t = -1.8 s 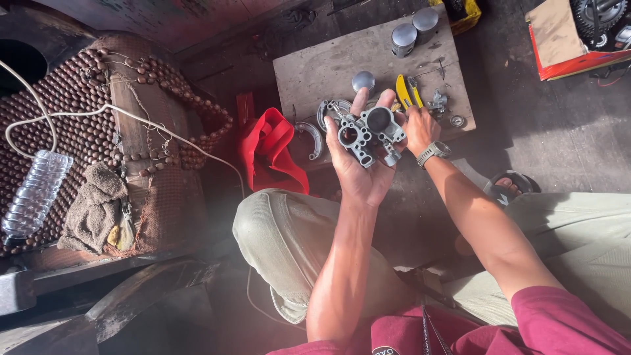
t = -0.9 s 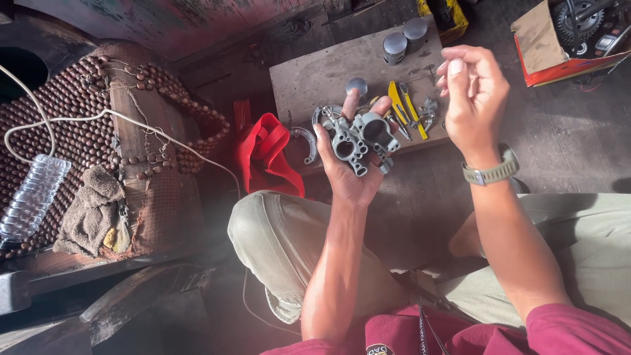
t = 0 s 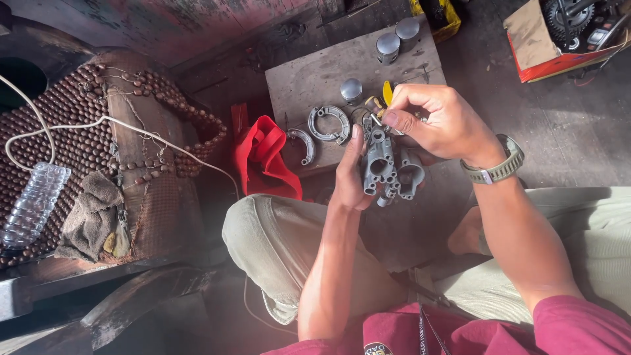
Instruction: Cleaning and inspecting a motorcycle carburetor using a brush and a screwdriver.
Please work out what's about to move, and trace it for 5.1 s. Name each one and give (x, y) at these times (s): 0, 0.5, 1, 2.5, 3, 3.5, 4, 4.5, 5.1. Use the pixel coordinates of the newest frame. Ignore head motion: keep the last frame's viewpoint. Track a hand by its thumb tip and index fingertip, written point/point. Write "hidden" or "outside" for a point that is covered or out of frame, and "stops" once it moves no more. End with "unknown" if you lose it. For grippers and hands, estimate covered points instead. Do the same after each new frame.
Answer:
grey metal carburetor body: (388, 166) (389, 168) (392, 168) (374, 144) (374, 143) (373, 142) (384, 137) (405, 137) (349, 127)
small thin metal pin: (376, 119) (377, 122) (377, 122) hidden hidden hidden hidden (420, 103) hidden
left hand: (355, 123)/(418, 131) (361, 119)/(407, 124) (372, 120)/(407, 125) (346, 128)/(362, 117) (347, 130)/(360, 121) (349, 123)/(366, 117) (366, 130)/(369, 97) (409, 164)/(390, 118) (323, 134)/(330, 109)
right hand: (382, 110)/(392, 126) (381, 112)/(401, 128) (383, 114)/(403, 130) (403, 99)/(409, 124) (404, 101)/(409, 129) (397, 100)/(408, 126) (406, 90)/(407, 118) (432, 83)/(422, 110) (467, 48)/(455, 76)

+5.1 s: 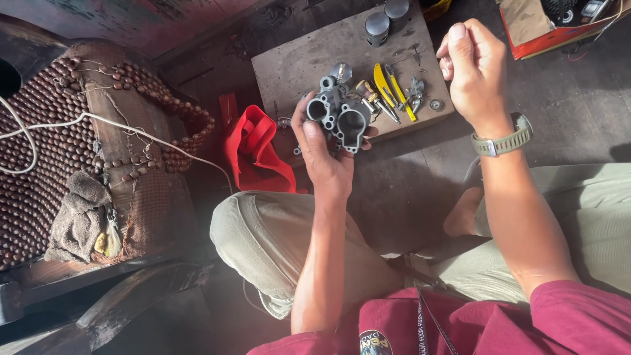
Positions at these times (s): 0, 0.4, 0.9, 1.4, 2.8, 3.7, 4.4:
grey metal carburetor body: (336, 115) (323, 119) (325, 120) (340, 121) (358, 121) (387, 107) (386, 73)
yellow-handled wire brush: (399, 93) (399, 93) (399, 93) (392, 68) (394, 61) outside (544, 3)
left hand: (310, 123)/(316, 97) (294, 127)/(304, 95) (292, 131)/(301, 99) (347, 130)/(318, 93) (354, 123)/(333, 87) (400, 105)/(372, 85) (398, 75)/(356, 69)
right hand: (456, 26)/(445, 57) (418, 60)/(416, 62) (396, 96)/(406, 92) (394, 87)/(402, 86) (394, 73)/(393, 68) (415, 65)/(421, 70) (431, 76)/(445, 82)

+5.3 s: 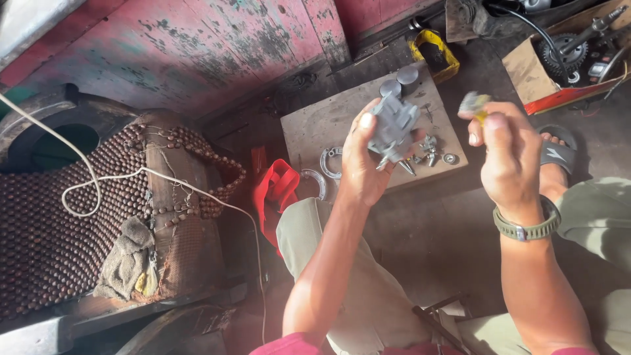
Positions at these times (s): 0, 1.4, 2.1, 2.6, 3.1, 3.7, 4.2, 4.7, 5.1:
grey metal carburetor body: (392, 128) (378, 151) (371, 155) (367, 153) (360, 154) (370, 154) (362, 156) (366, 157) (372, 157)
yellow-handled wire brush: (480, 113) (410, 160) (436, 142) (423, 133) (398, 173) (397, 169) stops
left hand: (374, 114)/(388, 100) (341, 125)/(370, 122) (338, 129)/(373, 125) (344, 135)/(357, 123) (338, 138)/(348, 120) (345, 133)/(357, 114) (339, 134)/(351, 114) (345, 135)/(358, 114) (349, 136)/(362, 120)
right hand: (495, 115)/(469, 115) (408, 161)/(418, 159) (437, 143)/(445, 136) (437, 155)/(437, 142) (410, 183)/(401, 169) (412, 181)/(409, 174) (409, 181)/(404, 187) (404, 180)/(401, 187) (403, 181)/(400, 174)

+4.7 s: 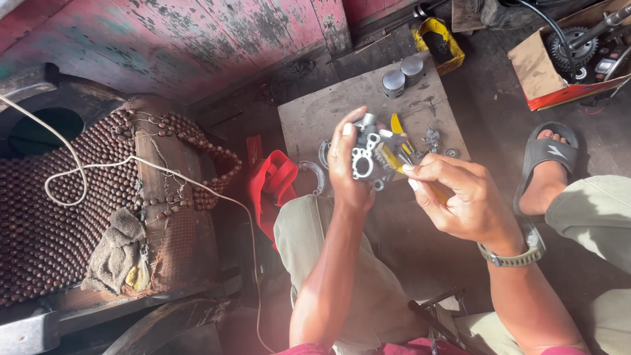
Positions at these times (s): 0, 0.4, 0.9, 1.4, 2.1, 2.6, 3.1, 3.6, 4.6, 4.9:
yellow-handled wire brush: (400, 167) (402, 166) (442, 139) (435, 157) (431, 160) (430, 165) (434, 165) (451, 155) (450, 157) (445, 157)
left hand: (352, 129)/(366, 107) (356, 130)/(370, 113) (349, 130)/(375, 115) (348, 134)/(365, 115) (356, 140)/(368, 121) (347, 146)/(364, 119) (357, 142)/(370, 117) (353, 139)/(363, 119) (342, 132)/(358, 114) (339, 132)/(352, 110)
right hand: (414, 180)/(411, 186) (413, 180)/(409, 173) (454, 152)/(462, 138) (432, 159)/(440, 154) (428, 161)/(436, 157) (428, 164)/(431, 160) (430, 164)/(431, 162) (447, 154)/(453, 149) (434, 154)/(437, 151) (425, 153)/(427, 153)

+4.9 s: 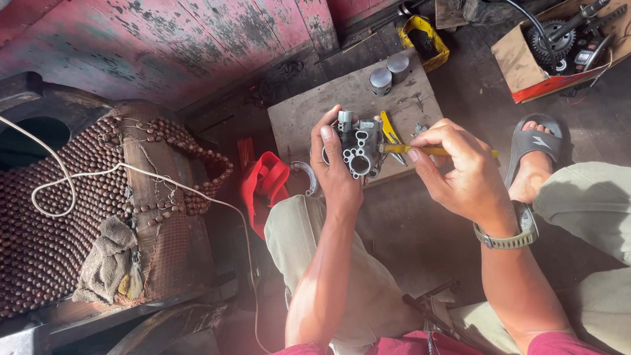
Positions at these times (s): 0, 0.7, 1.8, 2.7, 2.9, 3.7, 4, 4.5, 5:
grey metal carburetor body: (355, 146) (361, 147) (359, 141) (369, 142) (375, 143) (377, 146) (374, 144) stops
yellow-handled wire brush: (431, 150) (420, 156) (413, 160) (409, 151) (408, 154) (412, 157) stops
left hand: (326, 129)/(338, 108) (331, 130)/(343, 108) (344, 131)/(341, 105) (347, 128)/(354, 111) (359, 129)/(363, 108) (358, 129)/(363, 112) (357, 127)/(361, 112) (346, 127)/(351, 114) (349, 127)/(355, 113)
right hand: (411, 147)/(413, 147) (407, 152)/(407, 151) (403, 158)/(406, 155) (400, 148)/(411, 152) (397, 151)/(408, 156) (399, 152)/(409, 157) (396, 155)/(404, 162) stops

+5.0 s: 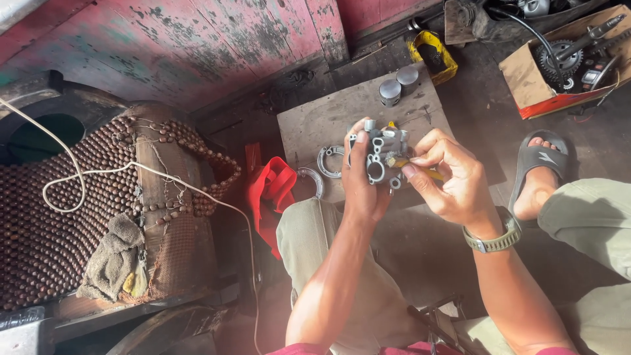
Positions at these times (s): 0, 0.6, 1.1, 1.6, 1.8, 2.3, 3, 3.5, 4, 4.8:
grey metal carburetor body: (382, 153) (383, 153) (388, 152) (387, 153) (384, 153) (387, 156) (387, 155) (383, 153) (380, 154) (377, 141)
yellow-handled wire brush: (419, 169) (422, 166) (424, 167) (433, 160) (442, 145) (406, 158) (415, 167) (434, 154) (419, 170) (437, 161)
left hand: (362, 135)/(367, 122) (361, 134)/(369, 124) (366, 134)/(373, 122) (364, 130)/(377, 119) (362, 131)/(381, 124) (366, 131)/(382, 123) (368, 136)/(369, 125) (363, 132)/(374, 124) (363, 134)/(367, 122) (346, 129)/(361, 115)
right hand: (406, 165)/(413, 170) (411, 163)/(419, 168) (411, 163)/(419, 168) (421, 154)/(429, 157) (443, 147)/(447, 145) (410, 161)/(412, 160) (415, 159)/(418, 165) (437, 144)/(443, 139) (419, 157)/(422, 161) (438, 149)/(438, 142)

